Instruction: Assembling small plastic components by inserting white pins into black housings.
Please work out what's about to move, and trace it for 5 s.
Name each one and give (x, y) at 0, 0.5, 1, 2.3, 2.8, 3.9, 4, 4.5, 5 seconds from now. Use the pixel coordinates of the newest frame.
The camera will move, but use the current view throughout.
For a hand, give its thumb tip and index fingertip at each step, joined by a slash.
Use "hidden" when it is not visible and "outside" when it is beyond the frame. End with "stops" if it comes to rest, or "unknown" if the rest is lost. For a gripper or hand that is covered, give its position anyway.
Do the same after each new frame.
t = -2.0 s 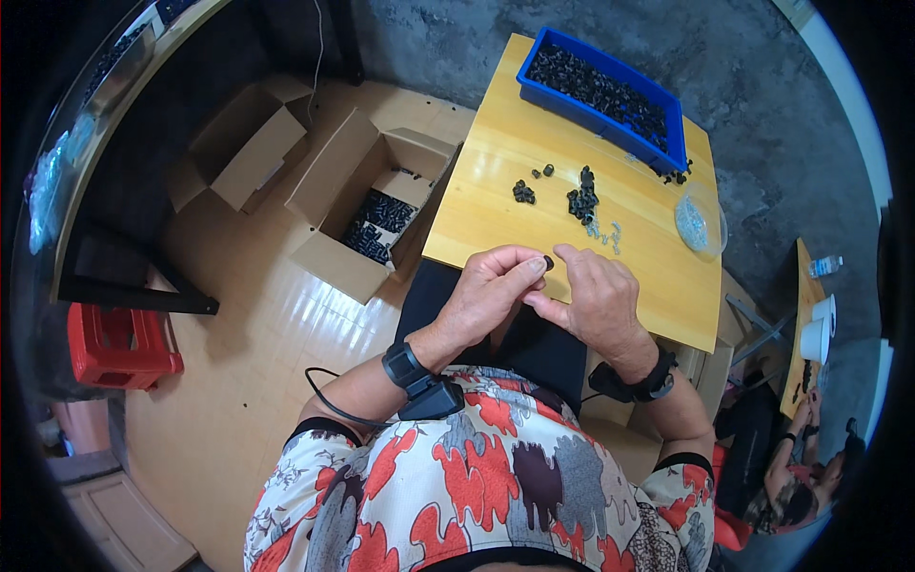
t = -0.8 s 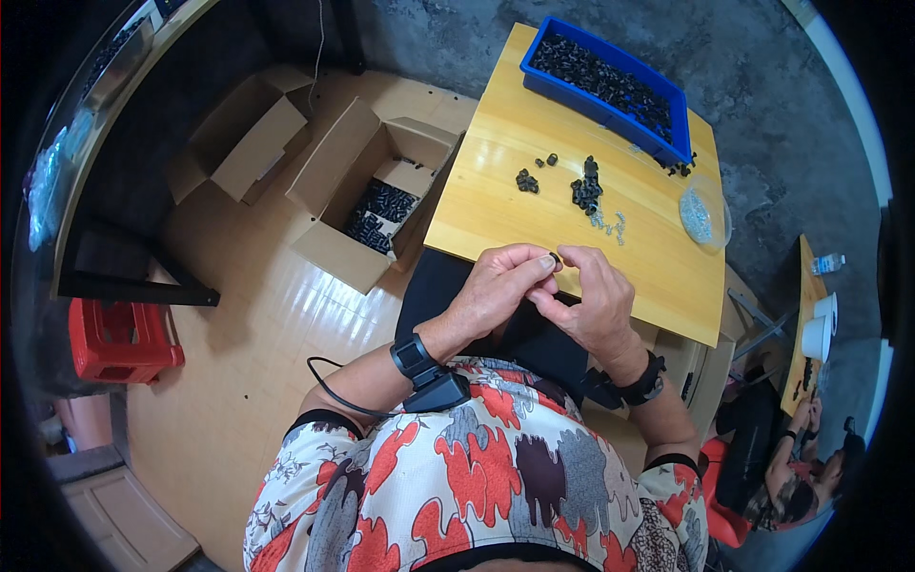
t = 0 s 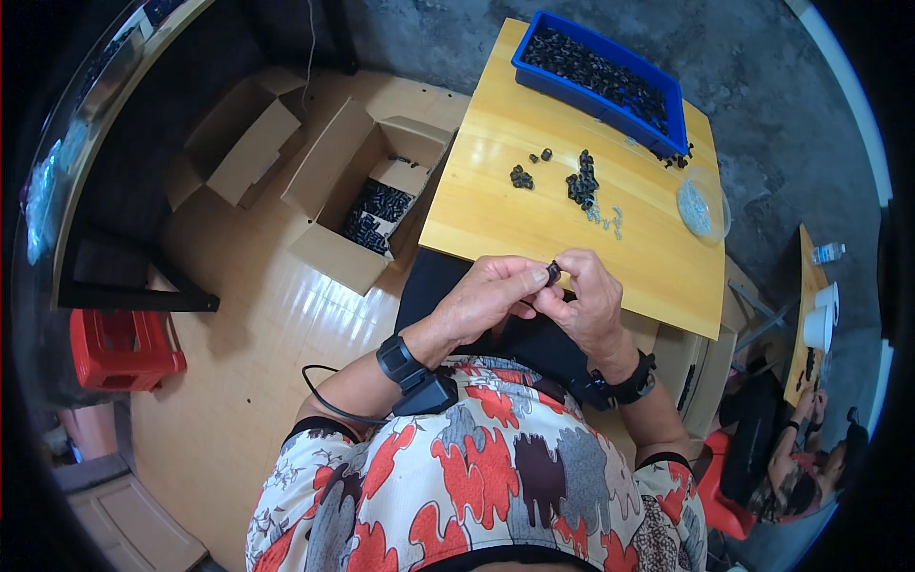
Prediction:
small black plastic housing: (552, 273) (553, 277) (554, 281) (563, 284) (561, 288) (545, 292) (548, 294) (552, 289) (555, 289)
left hand: (540, 272)/(555, 286) (549, 267)/(561, 282) (552, 285)/(552, 310) (559, 297)/(552, 315) (557, 303)/(544, 323) (540, 286)/(547, 296) stops
right hand: (543, 288)/(562, 263) (548, 290)/(570, 270) (543, 301)/(571, 288) (543, 308)/(583, 292) (543, 325)/(565, 284) (531, 312)/(550, 280) (532, 313)/(553, 281) (534, 309)/(563, 295) (535, 309)/(560, 297)

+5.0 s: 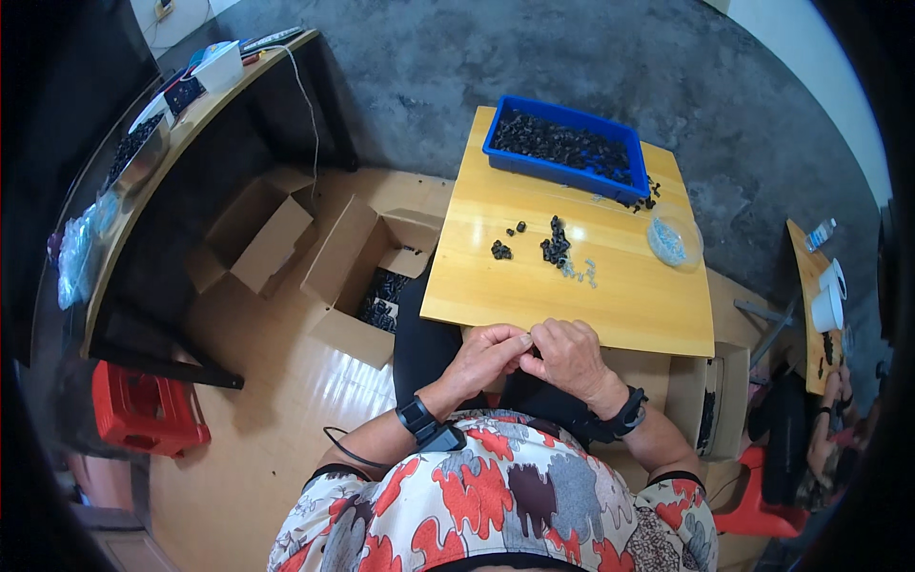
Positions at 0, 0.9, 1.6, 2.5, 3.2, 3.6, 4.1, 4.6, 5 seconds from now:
small black plastic housing: (535, 334) (537, 333) (543, 322) (541, 330) (539, 329) (536, 330) (539, 328) (539, 311) (540, 303)
left hand: (525, 337)/(533, 345) (525, 338)/(538, 333) (533, 330)/(545, 327) (529, 340)/(542, 338) (526, 338)/(535, 337) (525, 337)/(534, 336) (527, 331)/(536, 341) (530, 305)/(540, 320) (534, 293)/(543, 305)
right hand: (524, 355)/(542, 341) (520, 358)/(549, 331) (547, 324)/(538, 312) (545, 331)/(543, 321) (542, 329)/(547, 320) (539, 330)/(545, 319) (541, 333)/(546, 322) (535, 322)/(546, 307) (531, 321)/(553, 293)

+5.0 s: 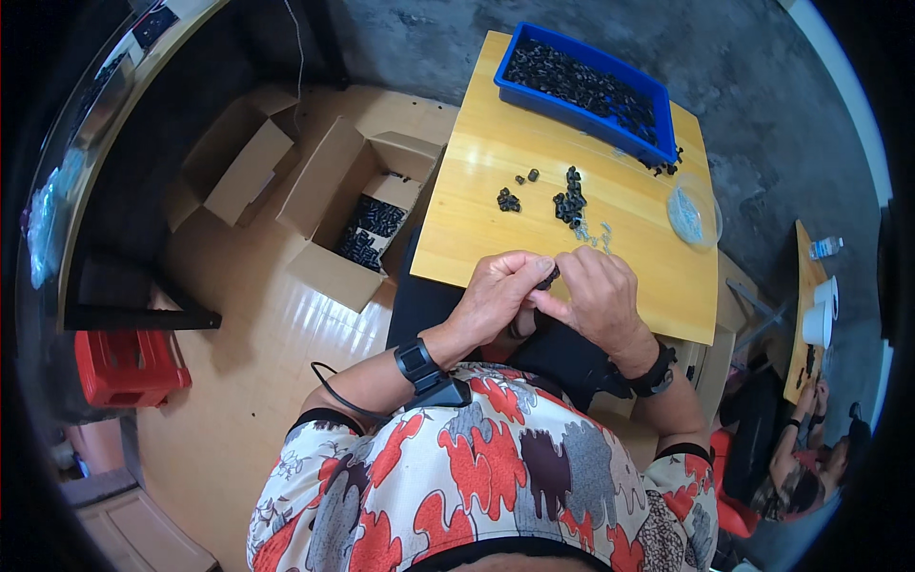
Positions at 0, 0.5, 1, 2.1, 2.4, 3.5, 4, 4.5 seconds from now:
small black plastic housing: (549, 276) (563, 272) (571, 284) (568, 298) (560, 302) (548, 288) (540, 280) (547, 273)
left hand: (544, 264)/(552, 277) (555, 267)/(561, 284) (564, 288)/(568, 305) (560, 308)/(559, 317) (550, 312)/(557, 309) (540, 299)/(550, 287) (531, 291)/(537, 281) (533, 276)/(546, 272)
right hand: (537, 295)/(566, 268) (548, 290)/(574, 268) (556, 299)/(579, 283) (571, 311)/(565, 293) (567, 307)/(560, 288) (563, 300)/(563, 283) (557, 293)/(561, 284) (541, 290)/(545, 266)

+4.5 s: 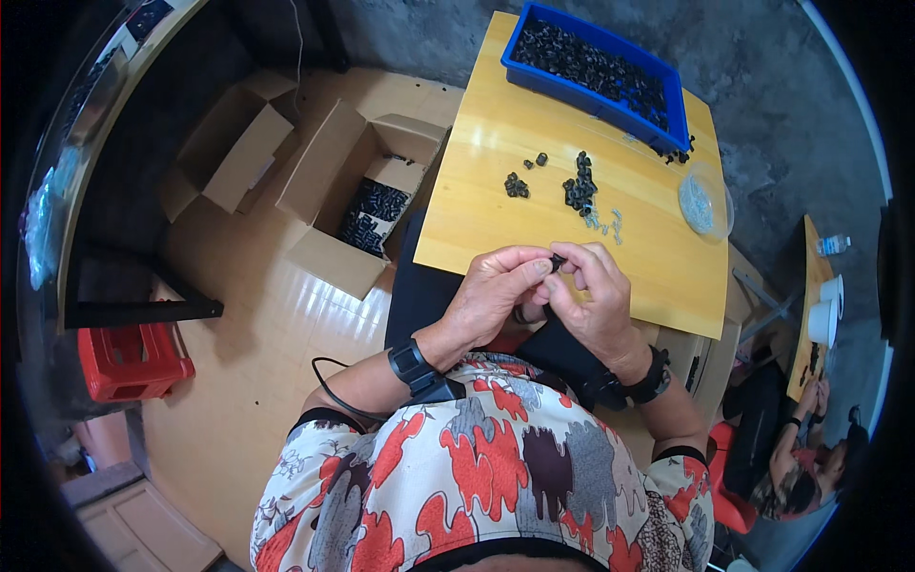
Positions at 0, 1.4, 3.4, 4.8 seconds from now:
right hand: (550, 279)/(555, 255) (540, 270)/(563, 245) (565, 257)/(561, 246) (558, 270)/(562, 263)

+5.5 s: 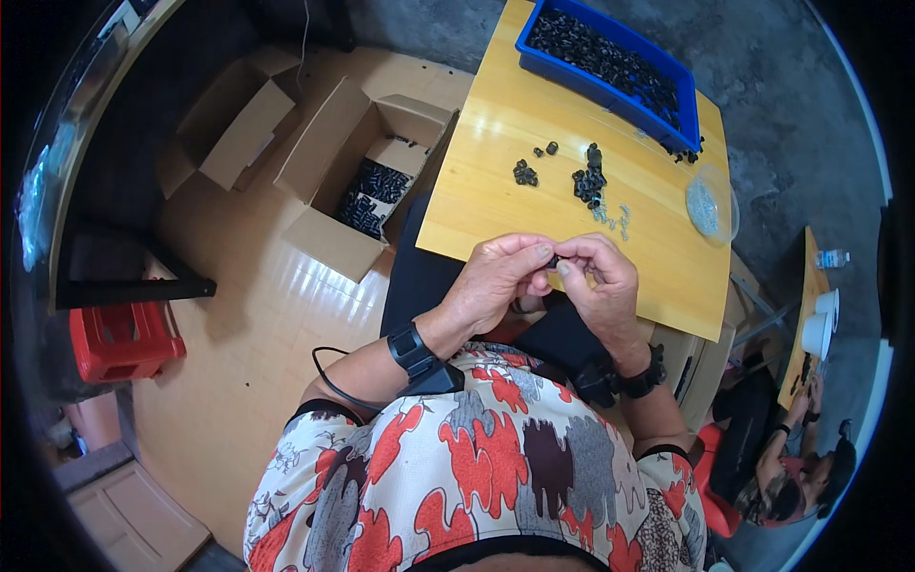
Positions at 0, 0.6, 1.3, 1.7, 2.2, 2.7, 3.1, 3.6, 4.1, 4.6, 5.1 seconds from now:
small black plastic housing: (553, 260) (550, 256) (561, 256) (557, 255) (553, 249) (550, 242) (549, 245) (549, 241) (555, 248) (558, 250) (562, 253)
left hand: (546, 246)/(556, 251) (539, 236)/(552, 242) (542, 252)/(554, 245) (543, 251)/(554, 242) (537, 247)/(549, 238) (533, 239)/(544, 231) (531, 242)/(543, 233) (535, 238)/(546, 227) (540, 234)/(557, 242) (557, 248)/(564, 268) (556, 242)/(564, 254)
right hand: (562, 262)/(562, 248) (569, 269)/(574, 254) (571, 258)/(568, 247) (564, 259)/(563, 250) (561, 248)/(559, 241) (556, 248)/(557, 234) (553, 249)/(554, 237) (538, 257)/(560, 230) (544, 257)/(567, 231) (541, 267)/(568, 243) (552, 256)/(574, 250)

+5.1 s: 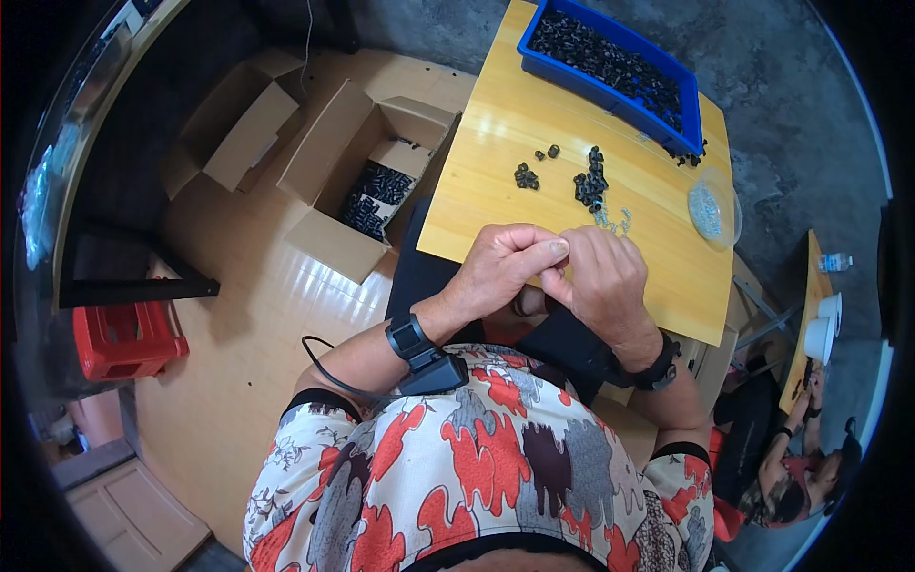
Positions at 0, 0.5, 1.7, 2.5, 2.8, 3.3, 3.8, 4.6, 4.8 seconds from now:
left hand: (555, 247)/(563, 259) (552, 270)/(560, 286) (538, 269)/(542, 283) (363, 156)/(365, 151) (423, 107)/(490, 118) (609, 270)/(679, 275) (630, 379)/(685, 275) (530, 155)/(630, 228) (568, 193)/(658, 247)
right hand: (550, 261)/(573, 254) (544, 275)/(581, 269) (554, 258)/(547, 249) (550, 275)/(550, 262) (575, 247)/(582, 222) (590, 267)/(533, 243) (596, 268)/(537, 228) (617, 237)/(547, 210) (625, 238)/(546, 230)

